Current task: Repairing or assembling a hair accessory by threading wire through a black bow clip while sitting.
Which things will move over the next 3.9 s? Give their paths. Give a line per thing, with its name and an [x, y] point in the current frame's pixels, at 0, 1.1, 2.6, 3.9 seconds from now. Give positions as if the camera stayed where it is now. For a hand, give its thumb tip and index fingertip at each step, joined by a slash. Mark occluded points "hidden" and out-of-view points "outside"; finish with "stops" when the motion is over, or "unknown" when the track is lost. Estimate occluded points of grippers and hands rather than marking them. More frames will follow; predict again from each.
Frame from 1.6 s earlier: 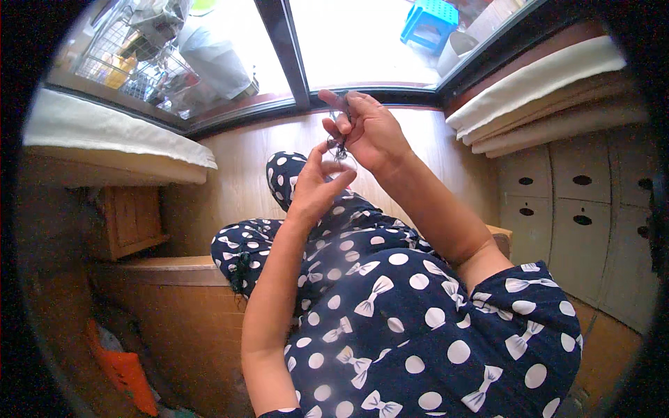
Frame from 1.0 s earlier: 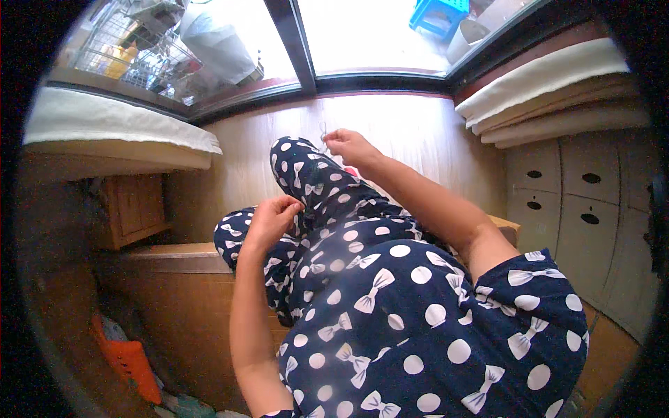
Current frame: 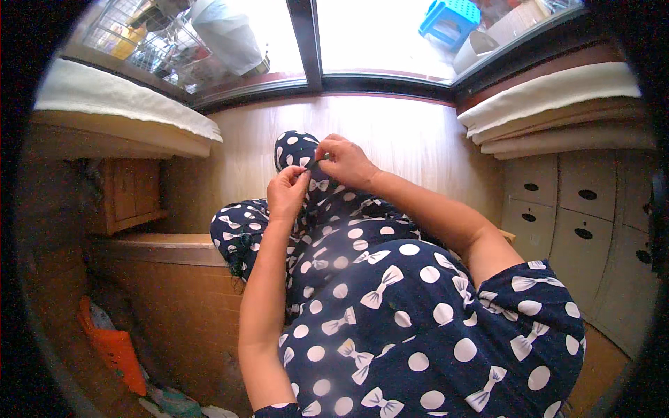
long dark thread strand: [313, 164] [309, 168] [276, 178] [309, 164]
left hand: [309, 173]/[306, 173] [306, 165]/[308, 163] [267, 169]/[270, 167] [294, 169]/[297, 172]
right hand: [324, 161]/[322, 157] [311, 161]/[309, 170] [344, 164]/[341, 157] [322, 161]/[310, 155]

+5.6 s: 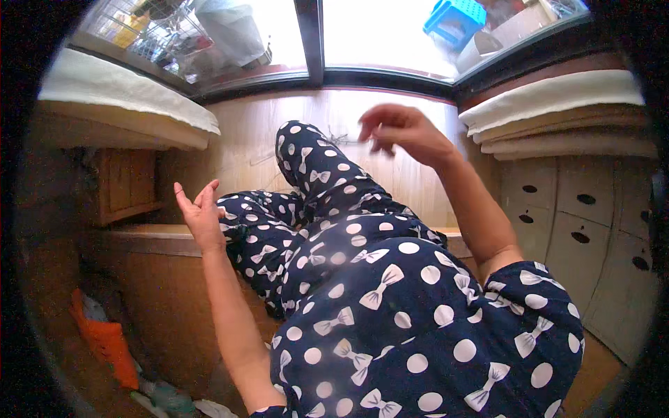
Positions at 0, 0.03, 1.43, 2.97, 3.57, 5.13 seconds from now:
long dark thread strand: [334, 139] [335, 142] [355, 117] [352, 133] [370, 121] [355, 131]
left hand: [209, 186]/[184, 180] [207, 187]/[181, 182] [124, 181]/[95, 173] [153, 182]/[128, 174] [145, 187]/[124, 182] unknown
right hand: [376, 135]/[364, 129] [373, 151]/[357, 145] [405, 104]/[406, 101] [384, 116]/[383, 120] [489, 63]/[489, 69] unknown

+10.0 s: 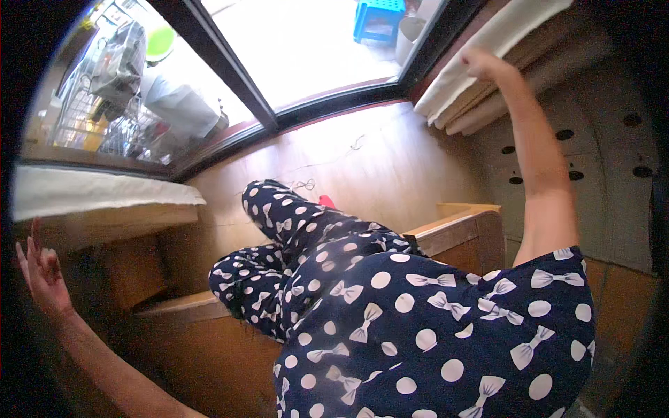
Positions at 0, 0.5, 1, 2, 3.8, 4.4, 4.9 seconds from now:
long dark thread strand: hidden hidden hidden hidden hidden [66, 120] [42, 156]
right hand: [472, 71]/[470, 68] [295, 179]/[280, 165] [283, 167]/[284, 168] outside/[394, 2] outside [113, 142]/[111, 101] outside/[138, 10]

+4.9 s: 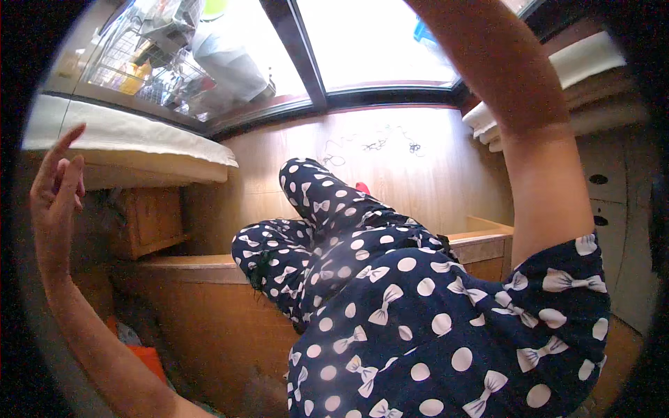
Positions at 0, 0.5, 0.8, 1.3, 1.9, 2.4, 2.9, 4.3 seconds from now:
dark green yarn bundle: [258, 270] [258, 270] [258, 270] [258, 270] [258, 270] [258, 270] [258, 270] [279, 241]
long dark thread strand: [71, 102] [48, 130] [97, 146] [196, 178] [218, 215] [237, 154] [235, 197] [272, 201]
left hand: [77, 158]/[79, 124] [41, 199]/[47, 179] [38, 159]/[47, 146] [108, 125]/[114, 117] [182, 156]/[187, 154] [199, 192]/[206, 195] [203, 203]/[213, 201] [272, 258]/[262, 247]
right hand: outside outside outside outside [362, 47]/[358, 49] [298, 99]/[296, 107] [222, 185]/[196, 167] [270, 154]/[272, 168]

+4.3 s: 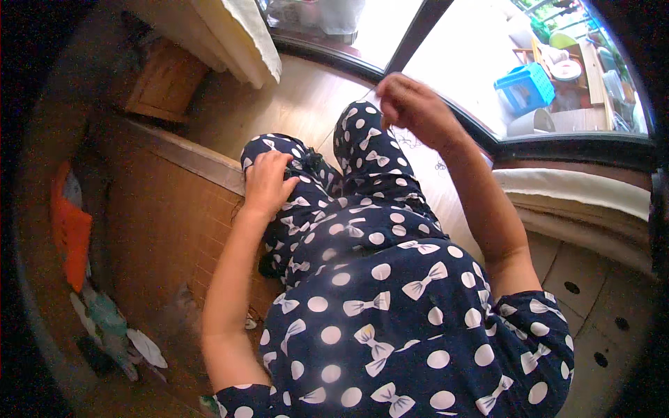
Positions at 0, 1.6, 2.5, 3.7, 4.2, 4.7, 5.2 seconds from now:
dark green yarn bundle: [309, 164] [368, 120] [283, 193] [306, 138] [297, 153] [301, 156] [286, 168]
long dark thread strand: [340, 123] [310, 135] [223, 228] stops
left hand: [294, 176]/[291, 160] [222, 169]/[223, 169] [190, 254]/[181, 239] [287, 187]/[288, 181] [293, 167]/[295, 165] [296, 165]/[302, 162] [278, 161]/[292, 161]
right hand: [391, 84]/[380, 95] [476, 49]/[454, 45] [425, 165]/[416, 140] [315, 132]/[315, 132] [305, 150]/[307, 144] [310, 148]/[308, 147] [296, 176]/[293, 172]

